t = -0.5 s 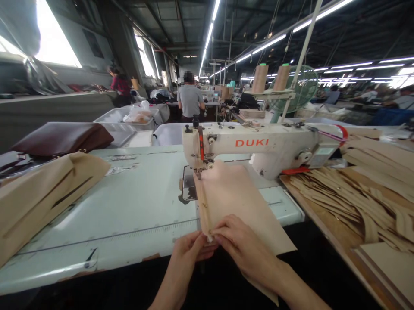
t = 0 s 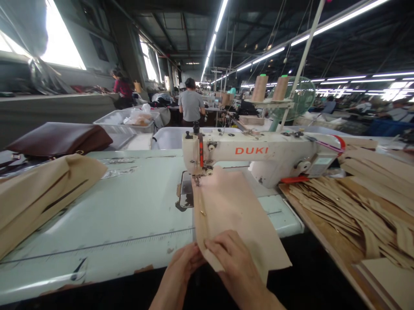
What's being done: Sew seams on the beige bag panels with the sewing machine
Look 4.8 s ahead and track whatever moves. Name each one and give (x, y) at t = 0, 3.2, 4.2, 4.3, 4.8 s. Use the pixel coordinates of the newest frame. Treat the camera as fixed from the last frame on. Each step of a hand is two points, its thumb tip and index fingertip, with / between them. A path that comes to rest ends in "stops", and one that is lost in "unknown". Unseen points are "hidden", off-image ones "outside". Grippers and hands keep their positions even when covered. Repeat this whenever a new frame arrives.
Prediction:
beige panel with zipper strip: (236, 220) (226, 194) (222, 204) (227, 199) (224, 187)
left hand: (203, 242)/(209, 243) (199, 211)/(205, 199) (197, 228)/(207, 207) (195, 223)/(208, 210) (198, 219)/(207, 194)
right hand: (214, 252)/(204, 242) (201, 215)/(202, 214) unknown

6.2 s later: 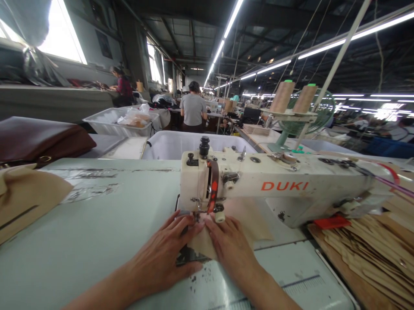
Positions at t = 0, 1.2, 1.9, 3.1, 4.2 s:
beige panel with zipper strip: (233, 222) (238, 305) (242, 267) (240, 288) outside
left hand: (198, 266)/(207, 225) (194, 268)/(201, 233) (202, 273)/(203, 229) (196, 284)/(198, 237) (163, 258)/(170, 260)
right hand: (213, 232)/(204, 220) (204, 241)/(201, 218) (211, 235)/(202, 219) (228, 231)/(218, 223) unknown

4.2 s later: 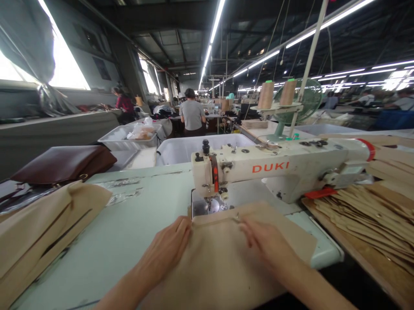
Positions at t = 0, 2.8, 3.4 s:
beige panel with zipper strip: (230, 263) (245, 279) outside

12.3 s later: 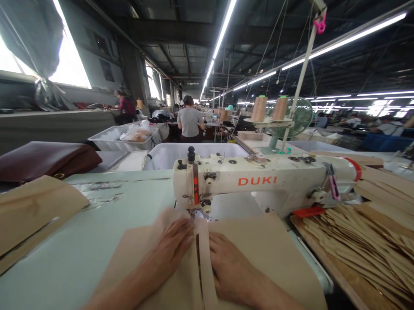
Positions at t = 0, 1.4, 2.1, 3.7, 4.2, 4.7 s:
beige panel with zipper strip: (262, 263) (257, 264) (252, 247) (256, 264) (263, 272) (253, 263)
beige panel with slot: (155, 267) (146, 272) (149, 246) hidden outside outside
left hand: (191, 235)/(196, 225) (192, 278)/(195, 240) (191, 266)/(196, 231) unknown
right hand: (203, 270)/(193, 263) (203, 264)/(191, 253) (204, 237)/(193, 228) outside outside outside

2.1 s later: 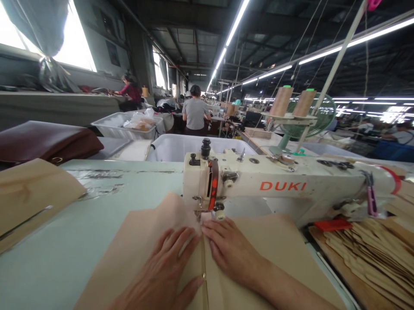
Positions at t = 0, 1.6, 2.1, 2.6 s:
beige panel with zipper strip: (268, 263) (272, 282) (291, 303) (272, 286)
beige panel with slot: (149, 258) hidden outside outside
right hand: (212, 244)/(199, 232) outside outside outside

